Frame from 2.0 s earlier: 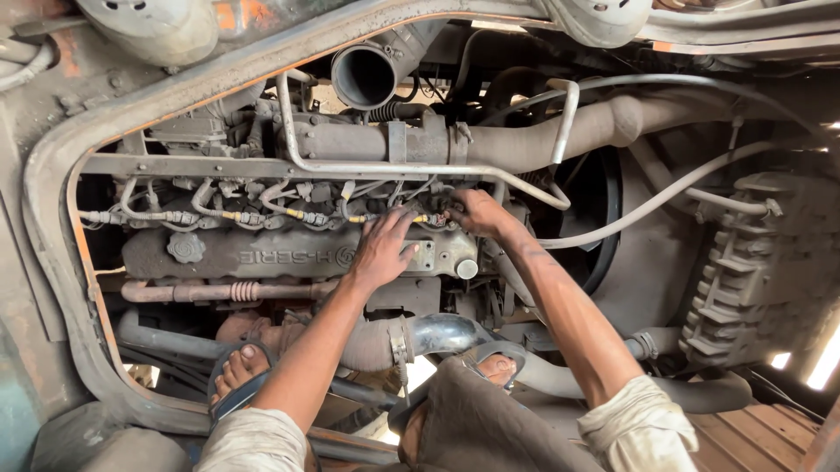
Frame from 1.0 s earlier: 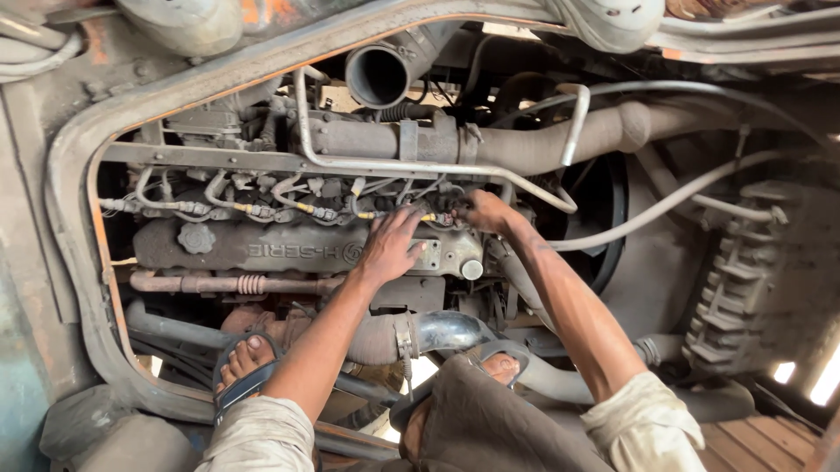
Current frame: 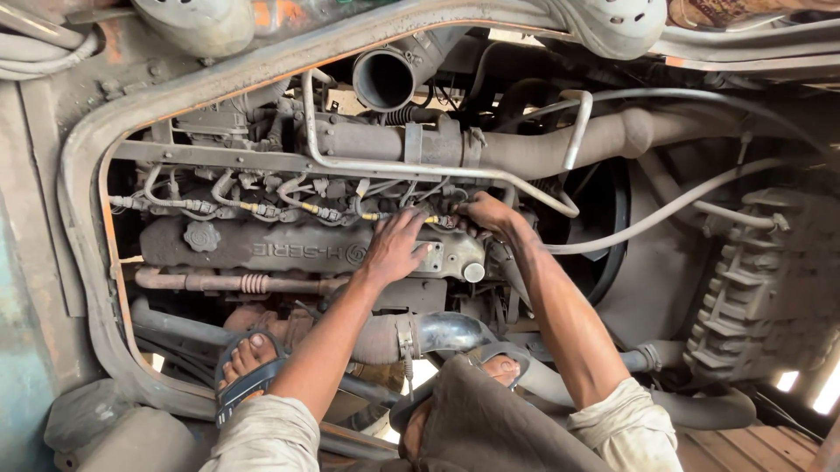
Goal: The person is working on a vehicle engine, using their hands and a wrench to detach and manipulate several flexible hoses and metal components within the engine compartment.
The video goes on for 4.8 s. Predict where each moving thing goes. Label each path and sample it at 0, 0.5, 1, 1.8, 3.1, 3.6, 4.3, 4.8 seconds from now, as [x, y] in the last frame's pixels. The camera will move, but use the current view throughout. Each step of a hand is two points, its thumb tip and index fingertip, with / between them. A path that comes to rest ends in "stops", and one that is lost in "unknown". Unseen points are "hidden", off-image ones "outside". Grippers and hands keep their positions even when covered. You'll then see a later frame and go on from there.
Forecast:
left hand: [427, 248]/[423, 210] [426, 248]/[422, 211] [457, 235]/[452, 218] [466, 228]/[454, 216] [462, 213]/[453, 206] [454, 225]/[456, 202] [458, 227]/[466, 202] [477, 223]/[463, 206]
right hand: [456, 206]/[458, 223] [468, 215]/[457, 206] [475, 208]/[483, 205] [461, 209]/[473, 210] [479, 197]/[481, 209] [463, 210]/[474, 202] [466, 205]/[477, 192] [467, 205]/[471, 201]

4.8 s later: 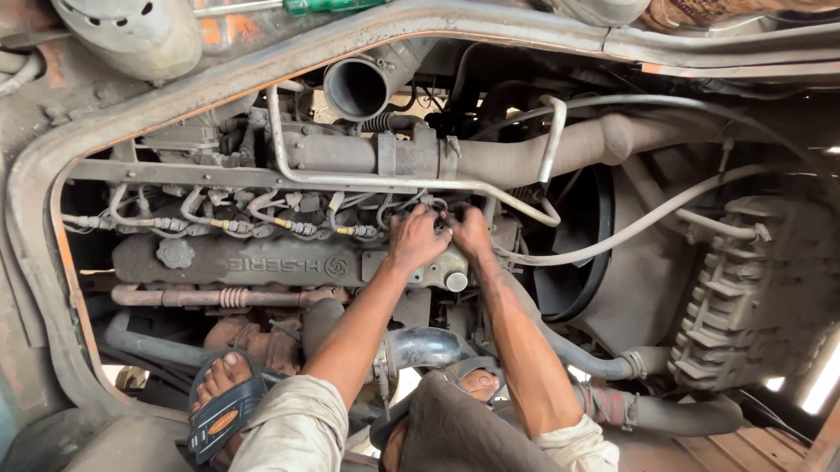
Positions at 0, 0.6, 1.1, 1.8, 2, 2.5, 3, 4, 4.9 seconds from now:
small injector connector with thin looped grey hose: [444, 220] [443, 223] [442, 224] [441, 221] [439, 223] [438, 224] [443, 225] [448, 221] [438, 245]
left hand: [451, 234]/[438, 216] [438, 249]/[427, 217] [439, 251]/[428, 218] [445, 247]/[429, 214] [442, 248]/[430, 214] [438, 244]/[429, 224] [430, 253]/[433, 210] [439, 246]/[434, 221] [424, 247]/[436, 231]
right hand: [443, 213]/[448, 209] [451, 213]/[451, 210] [449, 219]/[450, 210] [442, 206]/[448, 206] [435, 214]/[446, 206] [436, 221]/[436, 210] [442, 215]/[453, 207] [459, 200]/[458, 206] [439, 261]/[452, 258]

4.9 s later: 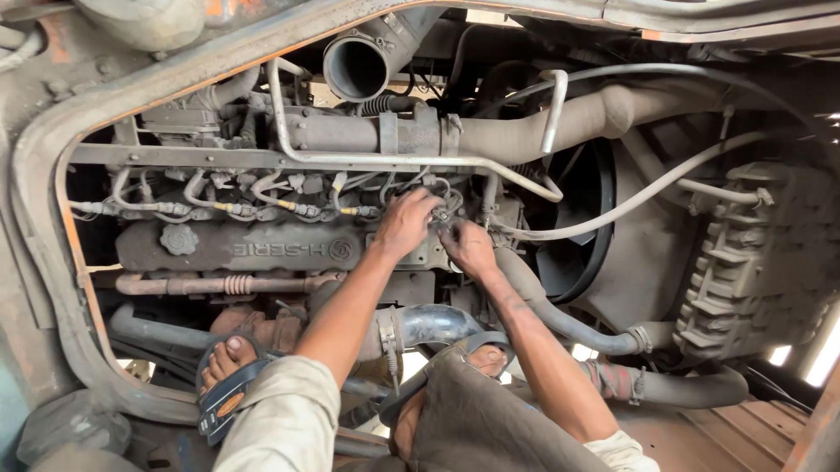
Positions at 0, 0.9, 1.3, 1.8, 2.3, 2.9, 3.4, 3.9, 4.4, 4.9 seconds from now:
small injector connector with thin looped grey hose: [442, 216] [435, 208] [436, 206] [435, 208] [433, 202] [436, 201] [432, 206] [431, 203] [431, 206] [428, 212]
left hand: [428, 219]/[440, 201] [418, 215]/[423, 205] [421, 210]/[422, 197] [421, 211]/[420, 201] [417, 212]/[425, 207] [425, 201]/[429, 196] [415, 202]/[421, 194] [419, 217]/[422, 199] [422, 209]/[424, 198] [423, 212]/[421, 200]
right hand: [443, 233]/[456, 230] [434, 218]/[430, 220] [436, 215]/[437, 213] [443, 214]/[449, 213] [436, 204]/[442, 206] [431, 206]/[432, 200] [431, 205]/[432, 204] [430, 201]/[430, 211] [433, 209]/[430, 206] [430, 211]/[426, 214]

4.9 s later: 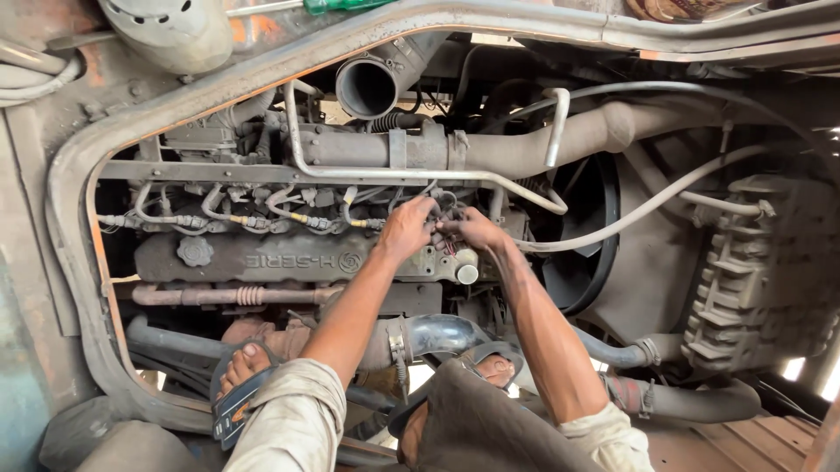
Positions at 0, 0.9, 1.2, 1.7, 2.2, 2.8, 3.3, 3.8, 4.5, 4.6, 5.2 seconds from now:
right hand: [440, 223]/[437, 226] [444, 229]/[450, 220] [446, 220]/[444, 205] [442, 212]/[443, 201] [442, 209]/[445, 211] [457, 219]/[440, 208] [452, 220]/[439, 211] [451, 218]/[444, 208] [456, 227]/[443, 214] [459, 225]/[444, 214] [451, 221]/[446, 221]

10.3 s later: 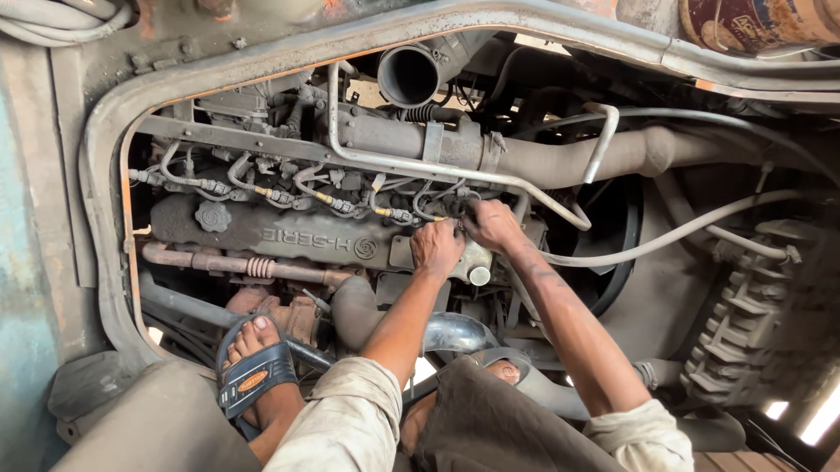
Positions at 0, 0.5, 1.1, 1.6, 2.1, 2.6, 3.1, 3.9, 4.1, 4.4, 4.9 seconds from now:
left hand: [461, 234]/[454, 224] [463, 234]/[454, 227] [464, 231]/[455, 223] [458, 225]/[450, 224] [458, 229]/[448, 225] [458, 232]/[452, 222] [459, 232]/[448, 227] [459, 229]/[446, 230] [454, 225]/[443, 227] [453, 210]/[443, 210] [447, 230]/[451, 215]

